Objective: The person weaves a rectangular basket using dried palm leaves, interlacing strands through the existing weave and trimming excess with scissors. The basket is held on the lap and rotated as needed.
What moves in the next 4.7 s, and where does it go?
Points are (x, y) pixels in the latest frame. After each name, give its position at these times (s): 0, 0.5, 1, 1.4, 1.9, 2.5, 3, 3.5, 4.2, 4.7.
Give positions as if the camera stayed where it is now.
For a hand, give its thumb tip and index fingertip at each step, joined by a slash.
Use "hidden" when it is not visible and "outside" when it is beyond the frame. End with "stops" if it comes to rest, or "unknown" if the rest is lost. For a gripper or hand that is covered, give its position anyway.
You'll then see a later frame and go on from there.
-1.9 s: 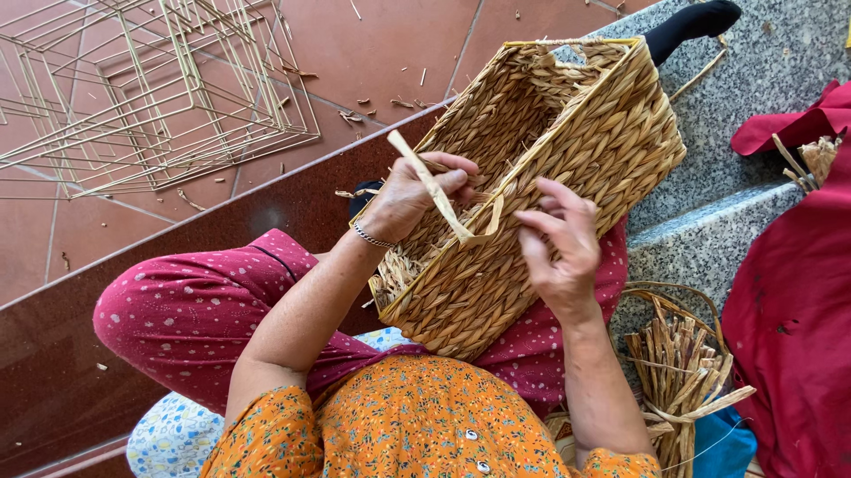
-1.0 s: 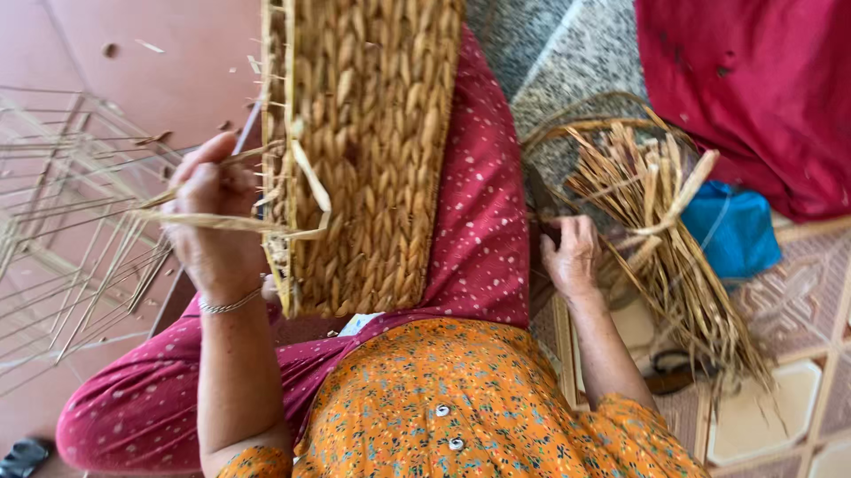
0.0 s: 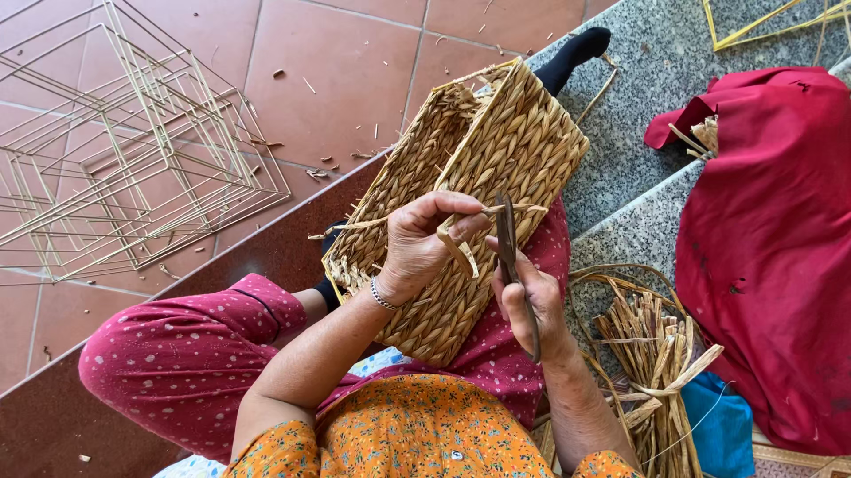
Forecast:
rectangular woven basket: (459, 206) (459, 202) (462, 203) (446, 191) (442, 183) (450, 194) stops
dried palm leaf strand: (455, 242) (376, 213) (396, 229) (401, 211) (432, 195) (474, 253) (489, 294) (471, 282) (421, 297) (358, 193)
dark metal scissors: (512, 266) (587, 311) hidden hidden hidden hidden hidden hidden hidden hidden
left hand: (474, 222)/(474, 209) (379, 159)/(385, 150) (410, 200)/(413, 197) (422, 198)/(424, 189) (438, 195)/(440, 187) (422, 205)/(433, 194) (431, 212)/(434, 200) (427, 224)/(420, 198) (418, 212)/(422, 201) (338, 176)/(317, 161)
right hand: (512, 294)/(493, 242) (569, 314)/(593, 299) (575, 328)/(587, 316) (433, 225)/(433, 215) (442, 211)/(447, 203) (546, 302)/(542, 311) (559, 385)/(563, 382) (449, 256)/(459, 276) (427, 240)/(425, 240) (434, 204)/(437, 196)

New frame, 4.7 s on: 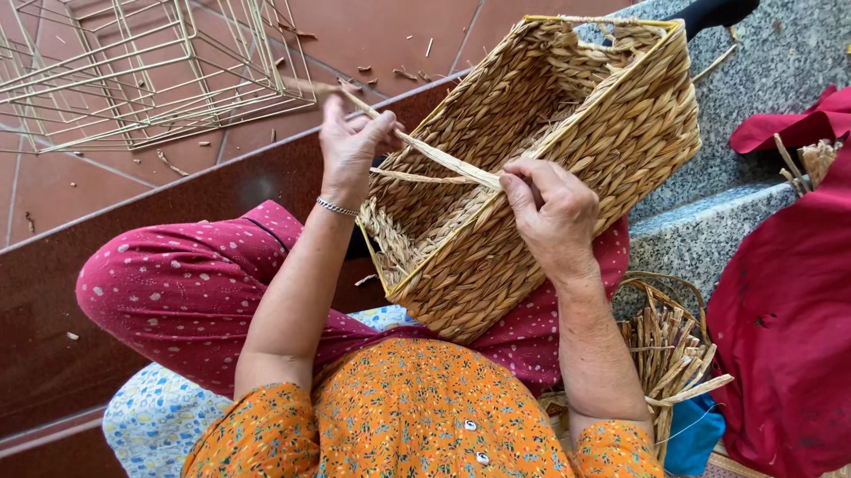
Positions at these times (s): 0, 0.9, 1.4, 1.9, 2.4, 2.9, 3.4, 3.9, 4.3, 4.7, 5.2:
dried palm leaf strand: (406, 138) (398, 99) (390, 98) (394, 115) (467, 149) (478, 148) (476, 153) (486, 161) (515, 228) (557, 280) (531, 270)
left hand: (388, 115)/(363, 88) (374, 62)/(321, 16) (346, 50)/outside (349, 88)/(346, 104) (460, 137)/(479, 155) (487, 171)/(489, 159) (490, 176)/(494, 163) (498, 181)/(502, 172) (492, 198)/(502, 174) (493, 198)/(504, 178) (501, 199)/(499, 189)
right hand: (504, 178)/(509, 169) (519, 205)/(506, 189) (521, 207)/(509, 190) (522, 209)/(508, 190) (523, 210)/(513, 192) (520, 212)/(517, 196) (500, 200)/(522, 192) (507, 199)/(520, 188) (539, 253)/(539, 260) (615, 353)/(611, 361) (564, 350)/(567, 324)

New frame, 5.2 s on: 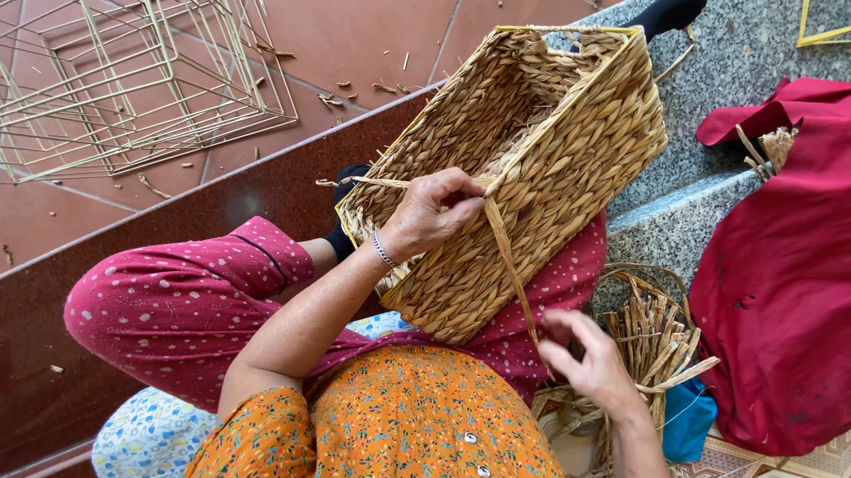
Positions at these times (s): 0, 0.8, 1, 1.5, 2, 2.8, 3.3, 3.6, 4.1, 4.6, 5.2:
dried palm leaf strand: (513, 272) (489, 268) (465, 259) (393, 159) (388, 149) (387, 143) (360, 120) (375, 116) (419, 148) (424, 150) (433, 159)
left hand: (480, 204)/(478, 195) (474, 216)/(478, 182) (466, 233)/(476, 189) (403, 139)/(405, 131) (379, 113)/(306, 52) (367, 104)/(355, 86) (265, 58)/(292, 59) (328, 116)/(329, 75) (398, 140)/(416, 147) (411, 136)/(426, 140) (430, 151)/(435, 147)
right hand: (552, 349)/(553, 323) (480, 258)/(492, 281) (452, 283)/(464, 286) (487, 209)/(492, 176) (487, 222)/(476, 207) (482, 236)/(475, 221) (467, 186)/(463, 188) (474, 184)/(471, 185) (488, 205)/(486, 200) (488, 211)/(477, 195) (471, 208)/(477, 196)

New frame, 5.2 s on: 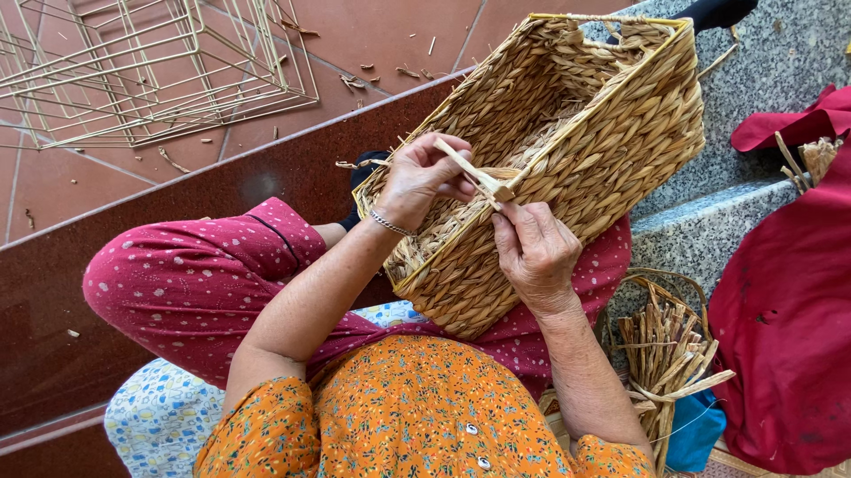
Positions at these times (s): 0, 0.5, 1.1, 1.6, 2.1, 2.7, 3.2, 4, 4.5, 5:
rectangular woven basket: (536, 170) (536, 171) (537, 171) (538, 171) (537, 176) (540, 177) (547, 180) (553, 178) (543, 177) (537, 173)
dried palm leaf strand: (459, 159) (461, 154) (468, 158) (465, 158) (470, 164) (531, 289) (528, 275) (505, 276) (374, 140) (413, 150)
left hand: (457, 151)/(462, 147) (454, 147)/(456, 145) (465, 157)/(467, 158) (478, 190)/(476, 177) (480, 187)/(482, 185) (492, 205)/(496, 183) (496, 214)/(494, 206) (494, 219)/(497, 202) (462, 186)/(469, 187) (390, 109)/(376, 85)
right hand: (496, 213)/(504, 203) (490, 215)/(504, 205) (493, 208)/(506, 202) (492, 211)/(507, 203) (500, 209)/(504, 207) (583, 339)/(581, 347) (548, 316)/(554, 293) (499, 267)/(506, 293) (513, 206)/(513, 179) (497, 218)/(508, 190)

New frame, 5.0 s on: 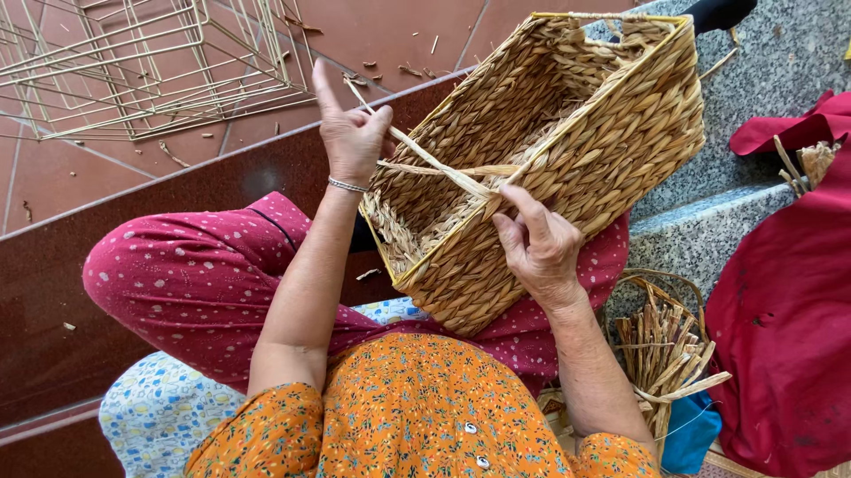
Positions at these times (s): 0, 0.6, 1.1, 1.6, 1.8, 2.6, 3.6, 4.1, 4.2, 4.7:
rectangular woven basket: (536, 167) (540, 163) (536, 166) (537, 168) (536, 164) (549, 167) (548, 170) (551, 184) (549, 185) (539, 195)
dried palm leaf strand: (412, 146) (432, 150) (459, 165) (474, 184) (518, 238) (527, 294) (516, 301) stops
left hand: (389, 105)/(376, 82) (405, 115)/(422, 137) (467, 180)/(469, 171) (475, 190)/(481, 187) (479, 202)/(483, 193) (502, 191)/(497, 185) (493, 204)/(491, 196) stops
right hand: (496, 212)/(508, 184) (519, 218)/(505, 200) (494, 214)/(503, 207) (503, 214)/(507, 214) (554, 262)/(549, 268) (524, 247)/(507, 255) (515, 241)/(496, 247) (513, 257)/(502, 266) (515, 268)/(504, 276) (524, 331)/(512, 340)

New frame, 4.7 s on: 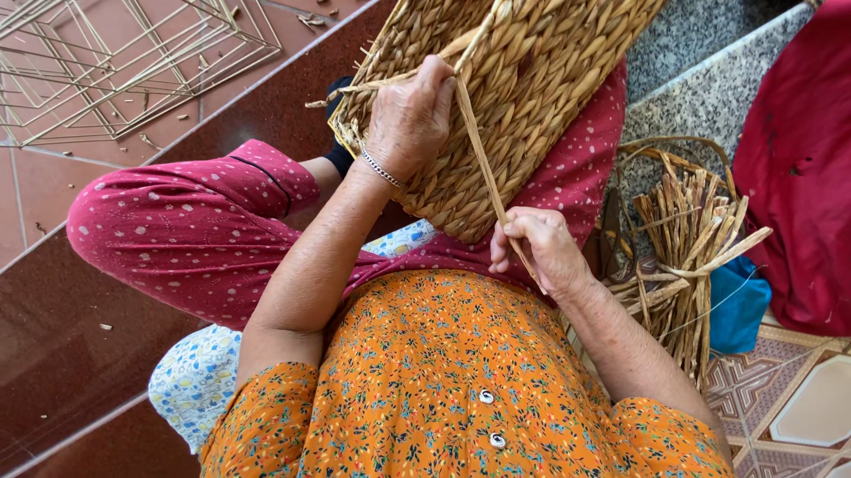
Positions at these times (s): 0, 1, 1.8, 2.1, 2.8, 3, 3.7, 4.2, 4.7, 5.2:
rectangular woven basket: (499, 60) (518, 43) (495, 24) (497, 22) (496, 26) (501, 31) (500, 33) (500, 33) (501, 35) (489, 30)
dried palm leaf strand: (492, 190) (492, 221) (366, 66) (365, 71) (409, 92) (406, 91) (410, 89) (493, 182) (495, 198) (474, 194)
left hand: (453, 79)/(444, 81) (455, 135)/(462, 73) (326, 39)/outside (325, 45)/(320, 27) (401, 74)/(413, 74) (408, 81)/(419, 79) (425, 92)/(433, 90) (434, 109)/(441, 93) (445, 110)/(442, 95) (431, 125)/(429, 90)
right hand: (513, 227)/(502, 240) (531, 319)/(526, 326) (457, 134)/(443, 110) (467, 132)/(441, 107) (463, 134)/(449, 109) (450, 130)/(448, 110) (445, 117)/(455, 119) (540, 237)/(544, 242) (484, 160)/(473, 174) (456, 175)/(470, 192)

